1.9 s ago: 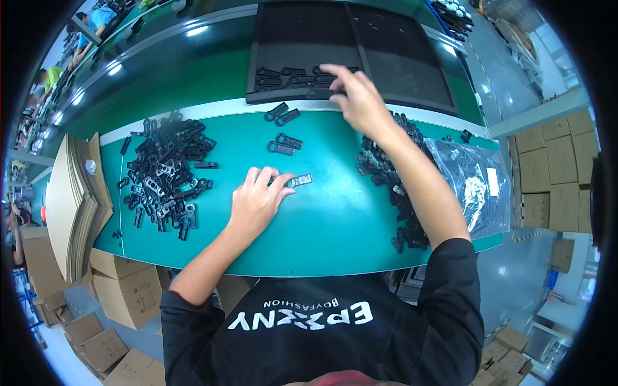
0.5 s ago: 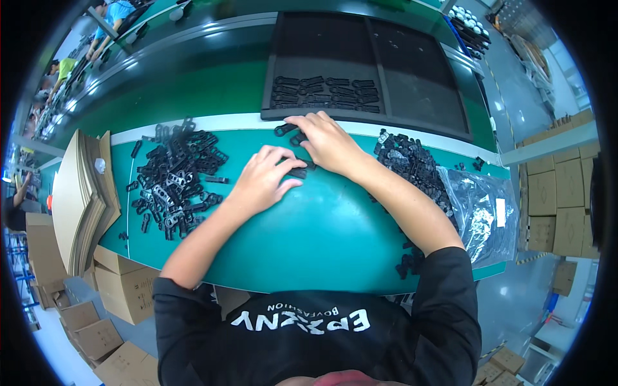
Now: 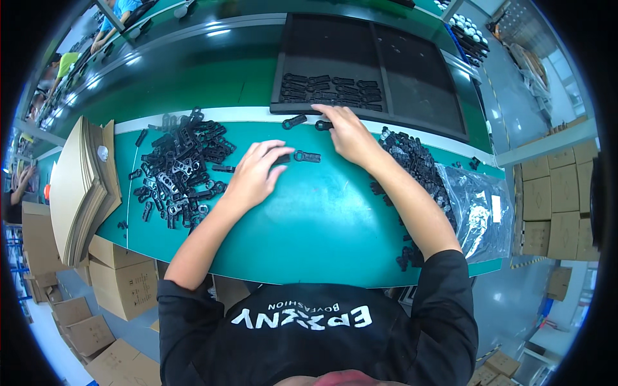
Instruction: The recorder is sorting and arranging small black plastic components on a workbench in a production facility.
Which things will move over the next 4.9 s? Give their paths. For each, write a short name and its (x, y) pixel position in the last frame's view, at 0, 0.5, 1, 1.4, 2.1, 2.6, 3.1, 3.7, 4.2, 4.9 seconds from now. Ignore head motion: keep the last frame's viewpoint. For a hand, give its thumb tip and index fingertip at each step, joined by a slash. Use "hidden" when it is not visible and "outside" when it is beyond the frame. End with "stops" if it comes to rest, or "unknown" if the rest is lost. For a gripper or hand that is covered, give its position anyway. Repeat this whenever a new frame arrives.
black plastic ring-ended tab: (295, 122) (295, 122) (295, 122) (282, 129) (348, 70) (342, 77) hidden hidden hidden hidden
black plastic ring-ended tab: (325, 125) (315, 126) (304, 126) (321, 104) (350, 69) hidden hidden hidden hidden hidden
black plastic ring-ended tab: (307, 156) (307, 156) (307, 156) (303, 177) (308, 59) (324, 67) hidden hidden hidden hidden
black plastic ring-ended frame: hidden hidden hidden hidden hidden hidden hidden hidden (271, 201) (305, 234)
small black plastic insert: hidden hidden hidden hidden hidden hidden hidden hidden (401, 251) (341, 237)
left hand: (285, 168)/(290, 157) (286, 187)/(288, 169) (306, 193)/(302, 175) (301, 190)/(299, 175) (291, 72)/(290, 61) (306, 78)/(305, 70) (279, 107)/(294, 96) (209, 212)/(206, 195) (263, 207)/(267, 191) (299, 243)/(309, 222)
right hand: (331, 129)/(315, 105) (325, 134)/(309, 110) (306, 133)/(291, 109) (295, 134)/(280, 109) (360, 72)/(353, 45) (352, 80)/(340, 59) outside (351, 341)/(336, 332) (401, 262)/(406, 242) (342, 241)/(338, 219)

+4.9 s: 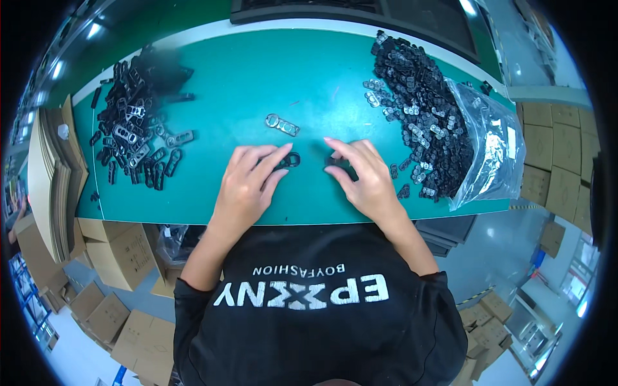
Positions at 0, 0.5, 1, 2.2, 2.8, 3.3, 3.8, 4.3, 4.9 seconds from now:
black plastic ring-ended frame: (287, 161) (303, 177) (300, 174) (300, 175) (279, 127) (274, 98) stops
black plastic ring-ended frame: (282, 124) (282, 124) (282, 124) (282, 124) (282, 124) (284, 130) (290, 143) stops
small black plastic insert: (332, 161) (329, 167) (328, 167) (307, 173) hidden hidden hidden hidden hidden
small black plastic insert: hidden hidden hidden hidden hidden hidden hidden (371, 101) (351, 106)
left hand: (281, 172)/(290, 146) (277, 189)/(295, 167) (288, 188)/(292, 161) (291, 186)/(291, 164) (269, 139)/(270, 121) (281, 137)/(286, 120) (287, 157)/(294, 139) stops
right hand: (333, 167)/(327, 140) (335, 174)/(330, 138) (334, 170)/(341, 121) (319, 183)/(299, 166) (372, 119)/(377, 89) (364, 109)/(361, 76) (367, 96)/(359, 63) (377, 103)/(360, 69) (364, 103)/(355, 66)

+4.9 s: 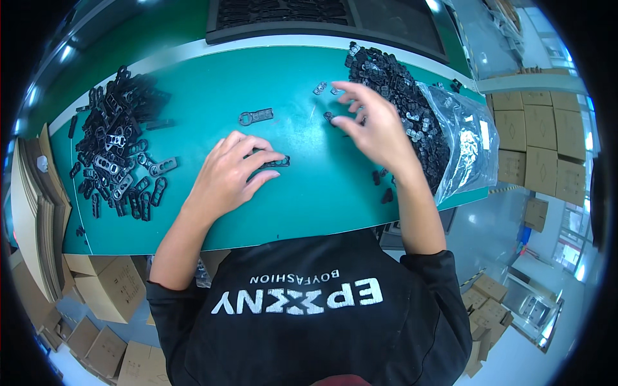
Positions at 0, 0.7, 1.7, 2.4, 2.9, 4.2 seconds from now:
small black plastic insert: (330, 118) (323, 146) (338, 151) (289, 159) (279, 161) (275, 163)
left hand: (273, 174)/(279, 159) (317, 160)/(316, 142) (308, 146)/(314, 133) (273, 163)/(278, 124) (268, 178)/(272, 148) (269, 178)/(265, 158)
right hand: (342, 113)/(333, 79) (329, 152)/(338, 108) (331, 156)/(341, 111) (291, 164)/(286, 126) (292, 164)/(273, 132) (294, 166)/(258, 142)

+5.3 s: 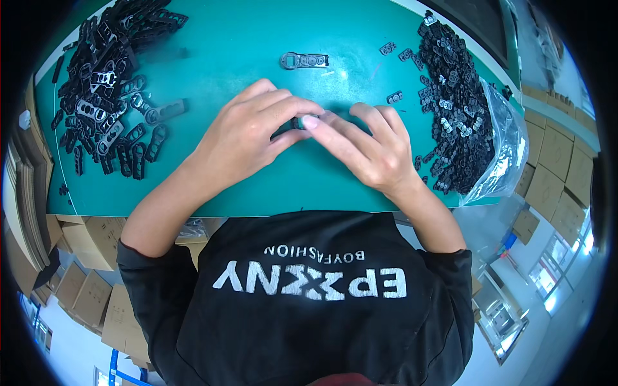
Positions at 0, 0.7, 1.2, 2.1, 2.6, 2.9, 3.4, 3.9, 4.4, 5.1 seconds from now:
black plastic ring-ended frame: (304, 61) (304, 61) (307, 61) (304, 42) (302, 31) stops
black plastic ring-ended frame: (305, 123) (313, 120) (319, 92) (326, 84) (302, 49) stops
black plastic ring-ended frame: (166, 112) (166, 112) (166, 112) (166, 112) (177, 113) (289, 115) (296, 108) stops
small black plastic insert: (394, 97) (394, 97) (395, 97) (385, 113) (358, 133) (354, 137) (348, 144) (349, 143) stops
pile of black plastic frames: (109, 89) (109, 89) (109, 89) (109, 89) (109, 89) (109, 89) (120, 89) (155, 99) (151, 101) (162, 95)
left hand: (302, 135)/(317, 112) (303, 133)/(315, 109) (292, 70)/(309, 46) (326, 86)/(345, 61) (179, 118)/(186, 96) (283, 124)/(301, 102) (130, 26)/(136, 7) (88, 26)/(90, 5) (153, 36)/(163, 12) (156, 57)/(158, 23)
right hand: (333, 129)/(306, 111) (335, 138)/(320, 118) (395, 98)/(388, 66) (389, 118)/(370, 93) (359, 136)/(355, 101) unknown

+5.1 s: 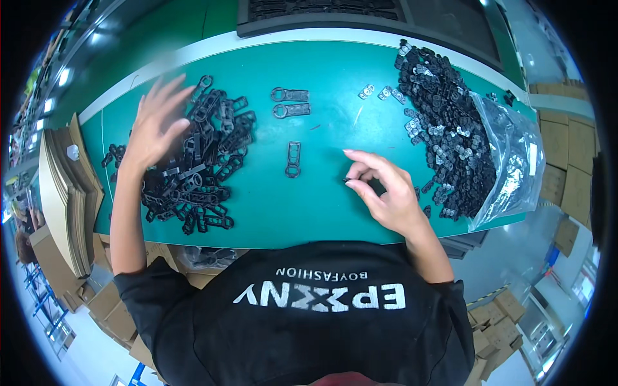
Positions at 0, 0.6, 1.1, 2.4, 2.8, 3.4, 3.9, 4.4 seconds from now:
black plastic ring-ended frame: (294, 159) (294, 159) (294, 159) (294, 159) (305, 164) (321, 180) (318, 179) (329, 181)
small black plastic insert: (348, 180) (342, 172) (339, 172) (347, 174) (343, 176) (328, 178) hidden hidden
left hand: (187, 120)/(184, 88) (292, 44)/(312, 26) (290, 21)/(316, 7) (268, 37)/(299, 20) (289, 168)/(306, 153) (314, 189)/(332, 154) (311, 183)/(332, 154) (311, 185)/(329, 157)
right hand: (349, 182)/(344, 149) (344, 175)/(338, 145) (342, 175)/(335, 146) (347, 176)/(347, 144) (350, 178)/(355, 137) (337, 180)/(331, 137) (337, 186)/(316, 172) (343, 196)/(315, 182)

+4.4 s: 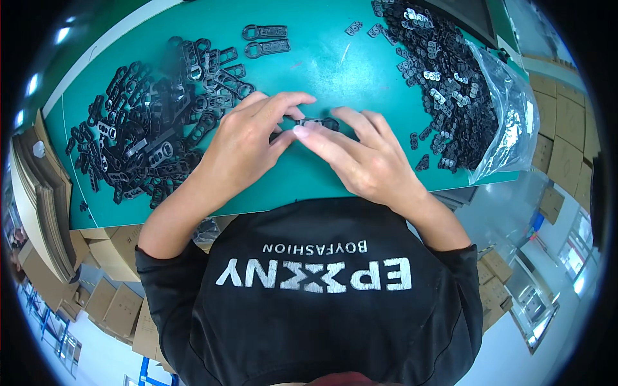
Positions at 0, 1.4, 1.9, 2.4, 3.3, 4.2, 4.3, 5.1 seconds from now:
black plastic ring-ended frame: (315, 124) (307, 124) (321, 112) (350, 118) (314, 102) (320, 101) stops
small black plastic insert: hidden (314, 122) (341, 124) (357, 144) (302, 127) hidden hidden (323, 159)
left hand: (293, 133)/(313, 97) (296, 137)/(310, 98) (291, 139)/(327, 113) (344, 154)/(369, 130) (293, 101)/(323, 97) (289, 134)/(310, 108) (301, 148)/(313, 115) (316, 164)/(329, 142)
right hand: (331, 143)/(299, 124) (336, 138)/(323, 102) (342, 141)/(353, 92) (378, 115)/(341, 92) (324, 111)/(317, 76) (320, 162)/(316, 135) (313, 179)/(302, 150) (328, 163)/(330, 133)

